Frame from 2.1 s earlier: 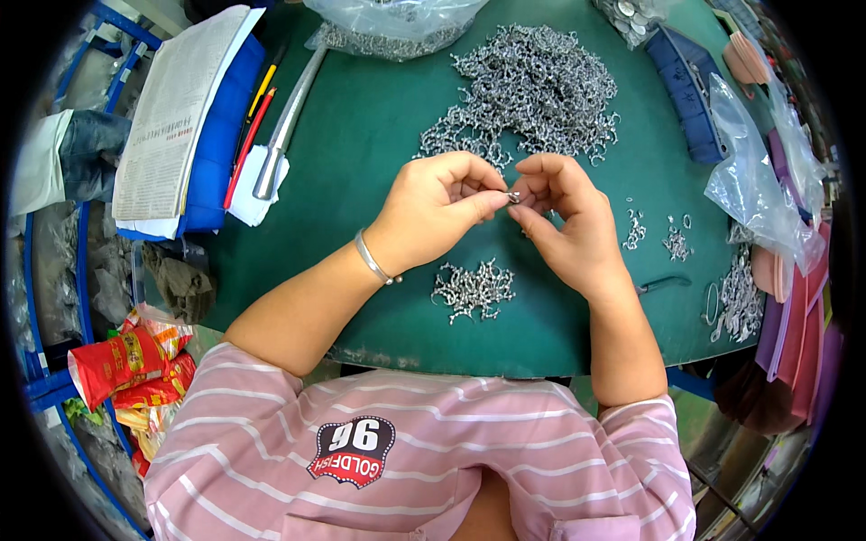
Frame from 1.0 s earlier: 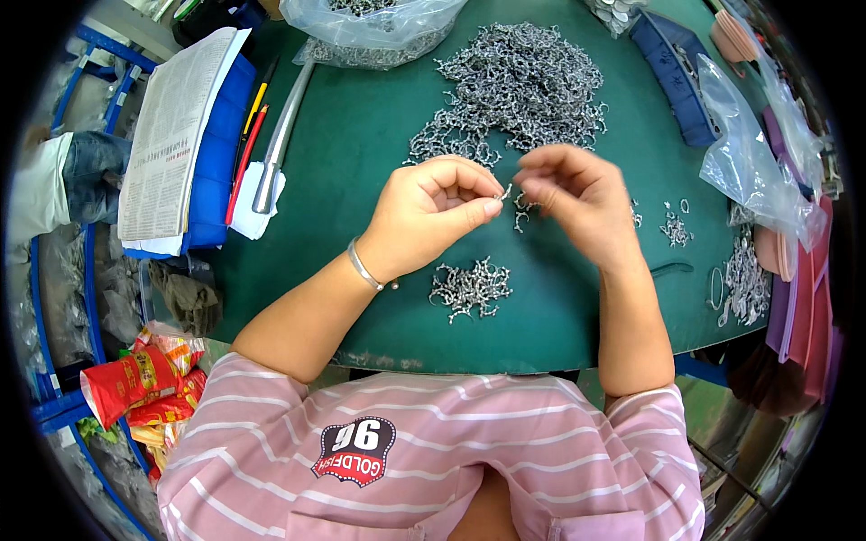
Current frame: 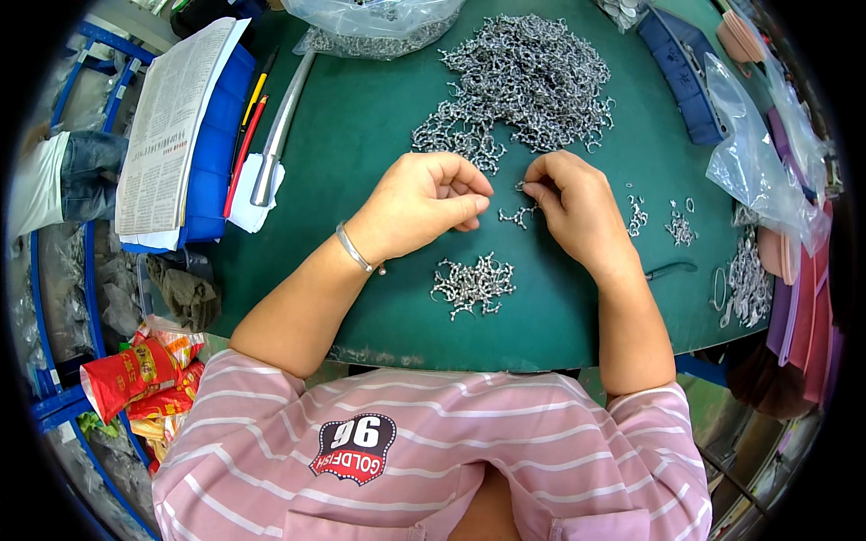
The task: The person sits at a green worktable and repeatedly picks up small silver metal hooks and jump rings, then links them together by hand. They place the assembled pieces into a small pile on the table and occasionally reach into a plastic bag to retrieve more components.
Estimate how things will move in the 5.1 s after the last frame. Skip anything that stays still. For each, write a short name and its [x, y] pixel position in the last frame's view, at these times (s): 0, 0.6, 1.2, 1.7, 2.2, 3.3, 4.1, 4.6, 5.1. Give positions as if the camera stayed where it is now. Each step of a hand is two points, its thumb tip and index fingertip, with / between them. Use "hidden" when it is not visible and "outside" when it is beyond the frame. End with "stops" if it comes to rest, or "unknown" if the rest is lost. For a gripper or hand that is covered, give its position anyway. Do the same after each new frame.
small silver metal hook: [516, 216] [509, 215] [505, 193] [501, 187] [503, 187] [504, 188] [510, 187] [503, 203] hidden
left hand: [485, 202]/[486, 193] [485, 183]/[485, 181] [490, 192]/[492, 183] [488, 182]/[489, 173] [482, 167]/[491, 178] [485, 188]/[485, 165] [487, 189]/[492, 166] [485, 201]/[490, 189] [483, 239]/[483, 226]
right hand: [533, 185]/[536, 178] [519, 214]/[519, 200] [515, 188]/[516, 183] [503, 195]/[506, 178] [509, 193]/[516, 179] [508, 200]/[526, 168] [513, 197]/[528, 169] [515, 207]/[519, 189] [537, 208]/[537, 191]

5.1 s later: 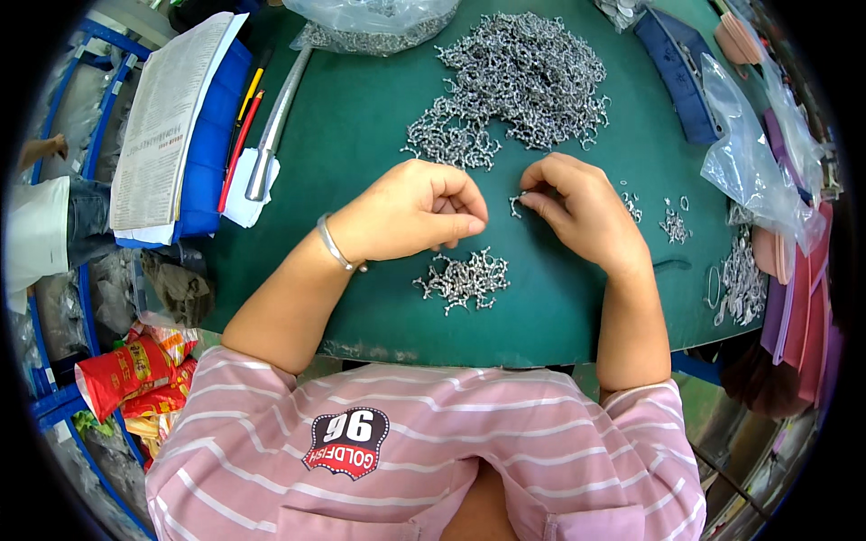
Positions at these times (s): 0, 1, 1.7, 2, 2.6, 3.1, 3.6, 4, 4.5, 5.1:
small silver metal hook: [516, 204] [493, 186] [494, 186] [495, 187] hidden hidden hidden hidden hidden hidden
small silver metal hook: hidden hidden [514, 207] [514, 208] [515, 203] [496, 184] [494, 221] hidden hidden hidden
left hand: [477, 236]/[478, 223] [483, 188]/[483, 168] [480, 183]/[477, 162] [480, 183]/[478, 161] [480, 248]/[488, 236] [486, 191]/[482, 163] [478, 225]/[480, 212] [480, 244]/[478, 238] [481, 199]/[481, 181] [482, 194]/[480, 177]
right hand: [532, 205]/[531, 189] [505, 197]/[509, 181] [521, 181]/[517, 170] [524, 204]/[521, 187] [517, 197]/[511, 184] [506, 191]/[491, 165] [530, 179]/[518, 165] [521, 193]/[521, 176] [507, 199]/[506, 172] [502, 200]/[502, 185]

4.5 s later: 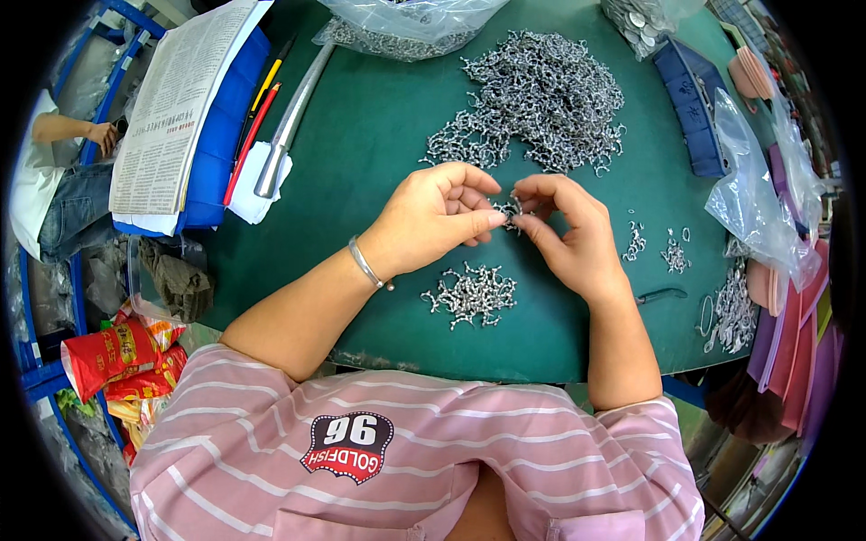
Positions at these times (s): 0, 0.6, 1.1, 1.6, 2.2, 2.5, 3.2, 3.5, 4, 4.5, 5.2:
small silver metal hook: [513, 219] [512, 209] [498, 206] [504, 213] [505, 212] hidden hidden hidden hidden hidden hidden
small silver metal hook: hidden hidden hidden [518, 225] [521, 205] [516, 209] hidden hidden hidden hidden hidden
left hand: [496, 217]/[497, 199] [499, 214]/[498, 196] [495, 211]/[494, 185] [492, 220]/[496, 204] [492, 219]/[495, 204] [494, 216]/[496, 181] [497, 228]/[504, 174] [498, 212]/[500, 187] [477, 188]/[484, 177] [475, 171]/[480, 153] [504, 206]/[510, 205]
right hand: [521, 219]/[523, 193] [517, 220]/[519, 206] [532, 229]/[529, 208] [532, 223]/[534, 208] [530, 209]/[528, 196] [529, 210]/[527, 199] [529, 213]/[530, 196] [509, 226]/[508, 201] [719, 116]/[725, 109] [519, 228]/[525, 216] [525, 220]/[537, 188]

